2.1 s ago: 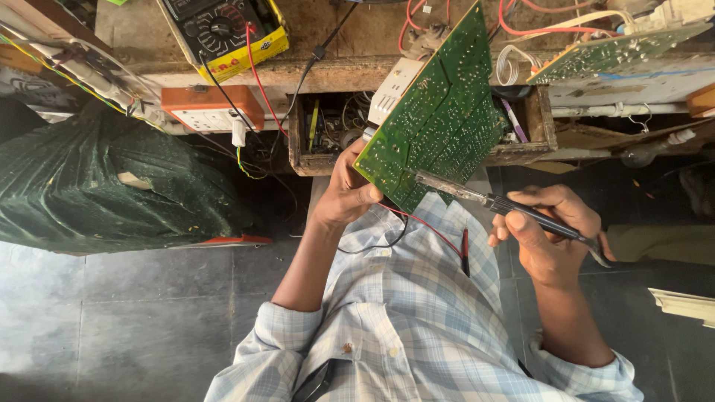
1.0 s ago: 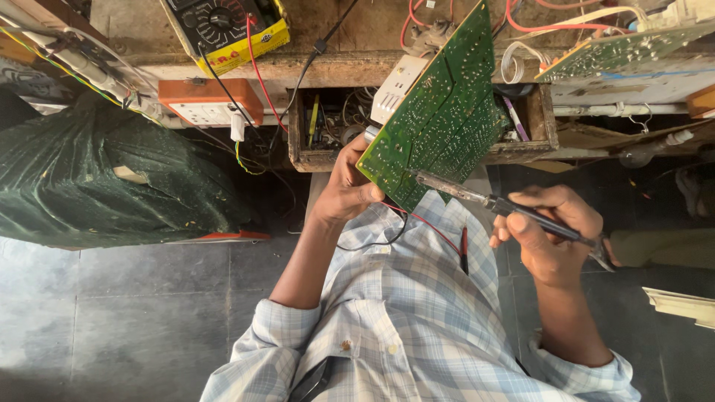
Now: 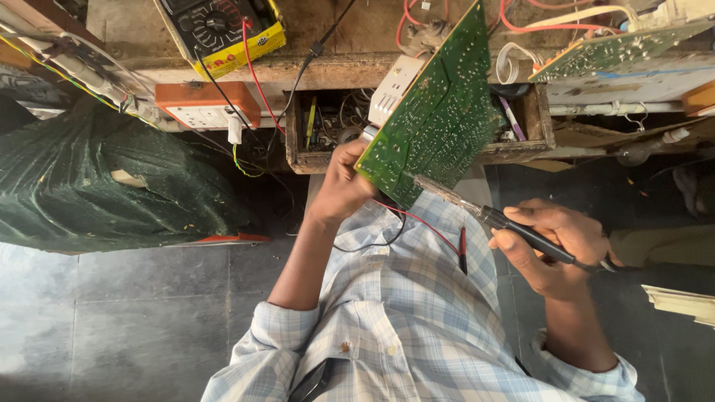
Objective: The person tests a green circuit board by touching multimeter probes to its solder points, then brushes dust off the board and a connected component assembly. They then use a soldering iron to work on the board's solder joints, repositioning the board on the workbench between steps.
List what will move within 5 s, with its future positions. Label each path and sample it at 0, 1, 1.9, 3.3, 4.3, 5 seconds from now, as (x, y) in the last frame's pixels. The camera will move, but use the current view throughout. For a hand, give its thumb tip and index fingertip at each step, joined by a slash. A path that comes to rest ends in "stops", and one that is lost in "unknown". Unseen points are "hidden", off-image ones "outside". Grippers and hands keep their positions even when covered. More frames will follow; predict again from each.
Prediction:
large green circuit board: (436, 115) (439, 117) (440, 117) (431, 95) (427, 106) (455, 143)
black-handled soldering iron: (497, 220) (491, 202) (490, 188) (654, 129) outside hidden
left hand: (377, 188)/(392, 154) (362, 170)/(380, 158) (358, 172)/(379, 160) (359, 115)/(378, 96) (367, 133)/(383, 117) (410, 160)/(421, 133)
right hand: (500, 232)/(510, 214) (498, 217)/(506, 200) (510, 191)/(504, 184) (630, 134)/(658, 127) outside unknown

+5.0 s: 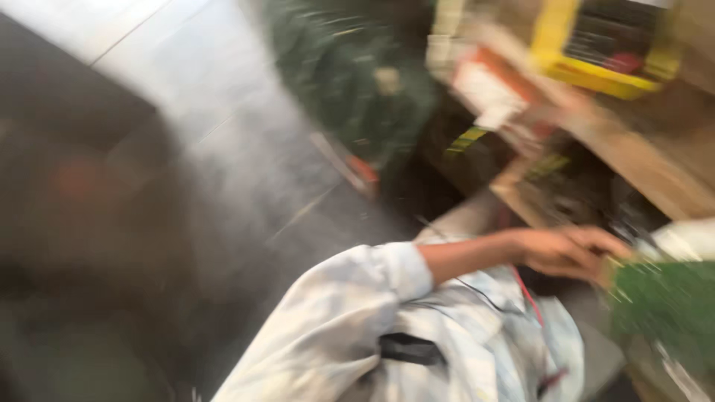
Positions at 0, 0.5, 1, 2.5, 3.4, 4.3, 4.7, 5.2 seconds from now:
large green circuit board: (668, 307) (686, 295) (706, 281) outside stops
black-handled soldering iron: hidden hidden outside (660, 374) (648, 366) (661, 374) (661, 373) (653, 370)

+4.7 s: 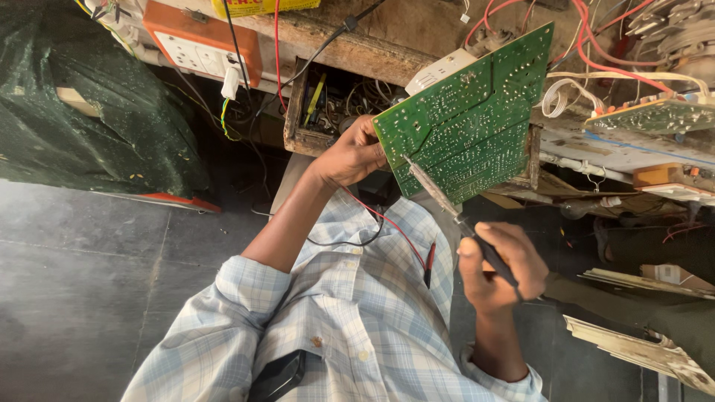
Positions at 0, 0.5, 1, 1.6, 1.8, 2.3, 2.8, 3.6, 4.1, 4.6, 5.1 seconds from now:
black-handled soldering iron: (466, 229) (461, 231) (457, 235) (477, 226) (475, 230) (475, 228) (473, 233) (458, 238) (493, 213) (495, 192) (497, 190)
left hand: (393, 150)/(405, 139) (394, 150)/(407, 138) (395, 153)/(411, 134) (397, 156)/(413, 136) (397, 157)/(413, 139) (397, 158)/(414, 136) (397, 161)/(414, 132) (398, 165)/(414, 134) (398, 163)/(406, 141) (399, 167)/(395, 151) (402, 167)/(402, 150)
right hand: (464, 240)/(483, 226) (459, 242)/(477, 232) (457, 245)/(474, 236) (480, 239)/(495, 224) (479, 240)/(494, 226) (479, 240)/(495, 225) (475, 244)/(495, 229) (454, 248)/(472, 239) (502, 225)/(518, 217) (517, 194)/(514, 189) (518, 186)/(511, 187)

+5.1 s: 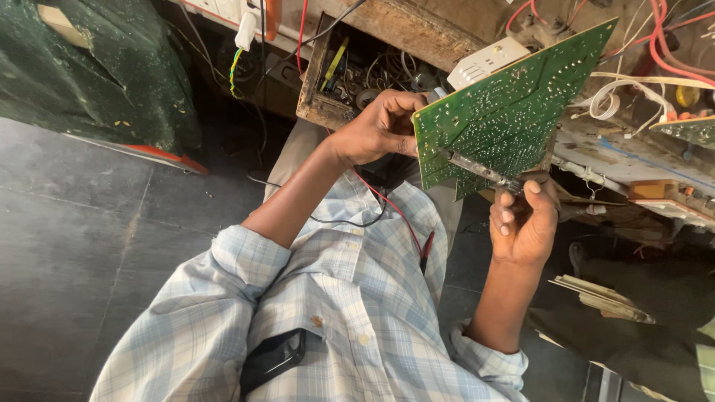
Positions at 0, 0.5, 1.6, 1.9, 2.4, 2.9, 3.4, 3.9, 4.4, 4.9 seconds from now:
black-handled soldering iron: (514, 186) (519, 208) (495, 202) (514, 185) (499, 203) (505, 208) (523, 180) (518, 192) (491, 211) (496, 212)
left hand: (424, 150)/(427, 132) (426, 143)/(429, 126) (422, 128)/(430, 113) (418, 125)/(431, 110) (413, 127)/(433, 112) (416, 128)/(428, 113) (416, 128)/(431, 116) (414, 130)/(430, 115) (414, 134)/(438, 114) (414, 133)/(437, 105)
right hand: (537, 186)/(529, 185) (524, 224)/(545, 209) (494, 211)/(524, 205) (516, 200)/(545, 186) (500, 219)/(528, 203) (504, 224)/(532, 205) (545, 190)/(543, 182) (528, 204)/(538, 190) (494, 226)/(518, 213) (497, 226)/(520, 213)

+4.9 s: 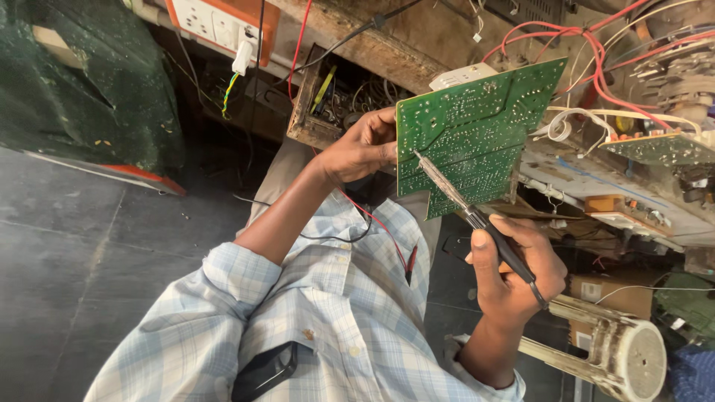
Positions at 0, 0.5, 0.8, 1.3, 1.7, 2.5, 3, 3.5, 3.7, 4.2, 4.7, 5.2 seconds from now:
large green circuit board: (473, 134) (469, 134) (471, 133) (473, 132) (471, 130) (474, 132) (474, 122) (478, 117) (462, 123) (478, 115) stops
black-handled soldering iron: (477, 220) (474, 223) (477, 225) (477, 222) (483, 215) (491, 196) (480, 205) (535, 179) (527, 170) (524, 192) (547, 196) (541, 195)
left hand: (400, 151)/(420, 127) (400, 152)/(418, 130) (399, 152)/(415, 132) (399, 153)/(413, 134) (398, 154)/(412, 134) (397, 151)/(410, 136) (395, 124)/(408, 104) (407, 132)/(414, 91) (398, 140)/(399, 108) (375, 140)/(374, 122) (388, 152)/(384, 135) (389, 153)/(386, 136)
right hand: (479, 232)/(497, 220) (476, 236)/(497, 223) (478, 238)/(499, 223) (478, 236)/(498, 221) (490, 229)/(502, 216) (511, 203)/(507, 195) (501, 217)/(497, 205) (561, 218)/(549, 194) (553, 212)/(538, 190) (545, 208)/(535, 204) (567, 214)/(544, 198) (563, 210)/(534, 199)

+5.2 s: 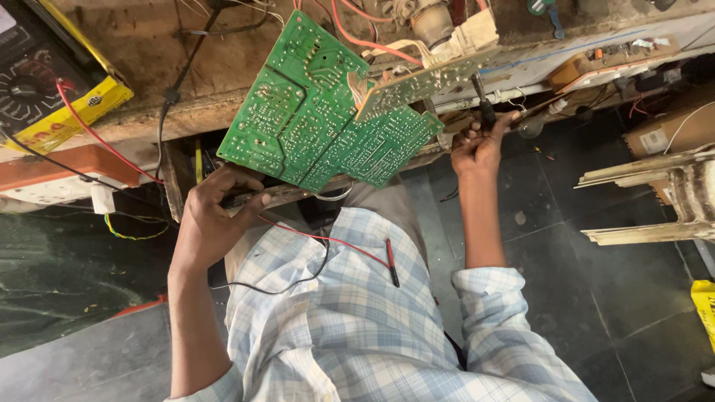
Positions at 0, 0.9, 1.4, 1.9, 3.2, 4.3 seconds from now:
black-handled soldering iron: (487, 112) (575, 7) outside hidden (327, 213) (322, 213)
left hand: (267, 199)/(254, 186) (264, 200)/(252, 187) (260, 202)/(251, 188) (252, 198)/(240, 186) (241, 191)/(231, 176) (241, 193)/(230, 174)
right hand: (518, 114)/(483, 120) (598, 6)/(573, 28) outside unknown

